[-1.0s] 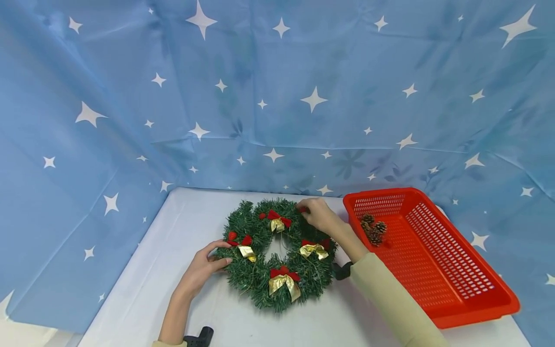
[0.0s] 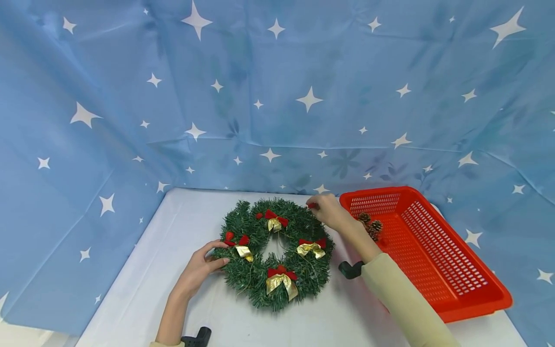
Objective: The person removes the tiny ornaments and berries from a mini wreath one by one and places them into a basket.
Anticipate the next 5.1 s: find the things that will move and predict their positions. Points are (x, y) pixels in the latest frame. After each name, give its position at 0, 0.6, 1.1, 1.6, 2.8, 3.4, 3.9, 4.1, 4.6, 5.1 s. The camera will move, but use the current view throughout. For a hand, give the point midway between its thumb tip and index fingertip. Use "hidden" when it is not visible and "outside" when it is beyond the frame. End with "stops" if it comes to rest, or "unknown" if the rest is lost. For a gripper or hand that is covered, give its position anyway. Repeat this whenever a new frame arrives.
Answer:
small red berry ornament: (312, 206) (326, 204) (340, 203) (354, 205) (388, 219) (388, 227) (387, 231) hidden hidden hidden
right hand: (313, 208) (326, 206) (341, 204) (354, 206) (388, 222) (391, 231) (390, 234) (390, 235) (388, 232) (373, 223)

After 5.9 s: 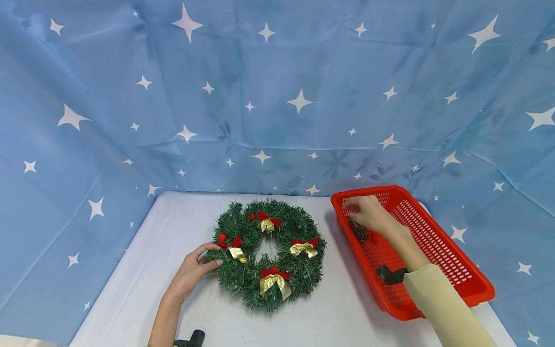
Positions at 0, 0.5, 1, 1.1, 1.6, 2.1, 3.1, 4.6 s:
right hand: (349, 211) (338, 210) (323, 210) (320, 210) (304, 216) (296, 223) (285, 245) (273, 271)

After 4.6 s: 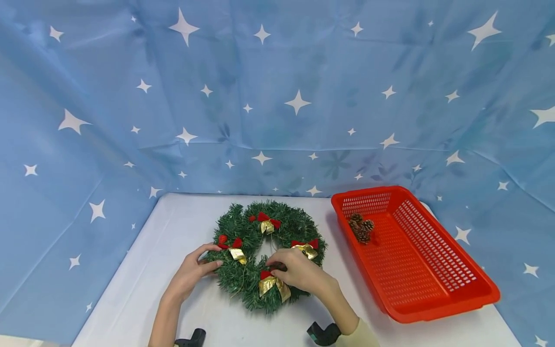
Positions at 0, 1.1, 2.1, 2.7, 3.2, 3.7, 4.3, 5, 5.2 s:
small red berry ornament: (274, 268) (274, 268) (282, 261) (304, 251) (323, 245) (347, 240) (363, 230) (371, 224) (373, 224)
right hand: (272, 272) (273, 274) (280, 266) (303, 254) (323, 246) (346, 242) (367, 232) (373, 226) (375, 226)

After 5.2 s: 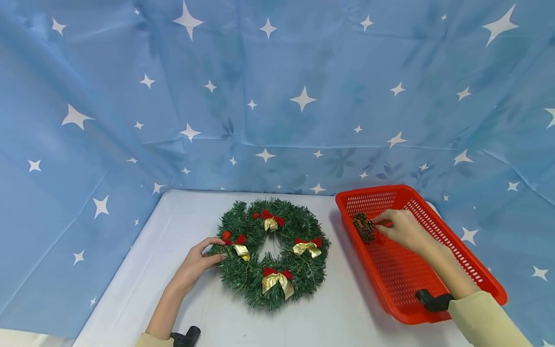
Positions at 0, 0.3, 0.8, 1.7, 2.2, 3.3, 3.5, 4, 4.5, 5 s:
small red berry ornament: (378, 224) (382, 224) (387, 224) (391, 224) (391, 227) hidden hidden hidden hidden hidden
right hand: (380, 226) (383, 228) (386, 226) (393, 229) (393, 233) (383, 225) (377, 222) (364, 218) (353, 216) (339, 213)

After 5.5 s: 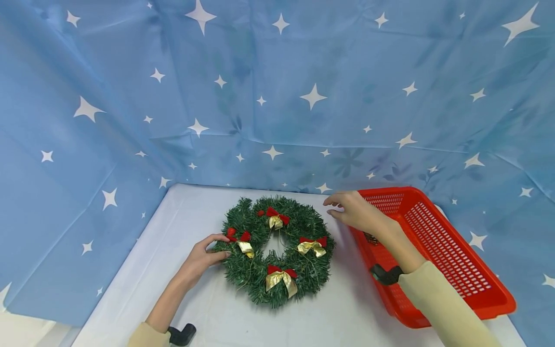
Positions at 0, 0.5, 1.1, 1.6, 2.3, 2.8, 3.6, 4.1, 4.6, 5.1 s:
small red berry ornament: (261, 213) (261, 213) (261, 213) (261, 213) (260, 212) (260, 212) (261, 208) (268, 205) (276, 202) (287, 205)
right hand: (330, 210) (315, 210) (293, 212) (275, 211) (264, 212) (262, 213) (262, 211) (269, 206) (276, 204) (289, 207)

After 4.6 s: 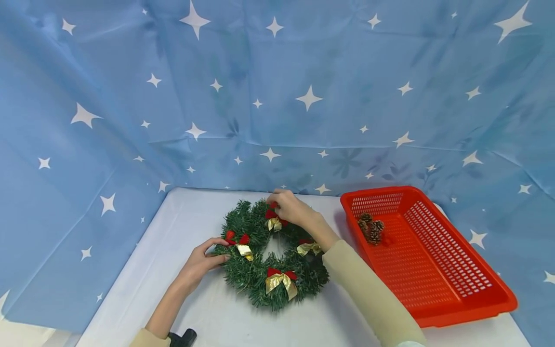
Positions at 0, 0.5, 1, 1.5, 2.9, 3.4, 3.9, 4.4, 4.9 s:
small red berry ornament: (274, 204) (286, 207) (295, 206) (307, 206) (353, 207) (369, 214) (386, 219) (392, 221) (389, 226)
right hand: (275, 206) (288, 209) (296, 210) (308, 209) (355, 209) (373, 215) (387, 221) (394, 226) (394, 231)

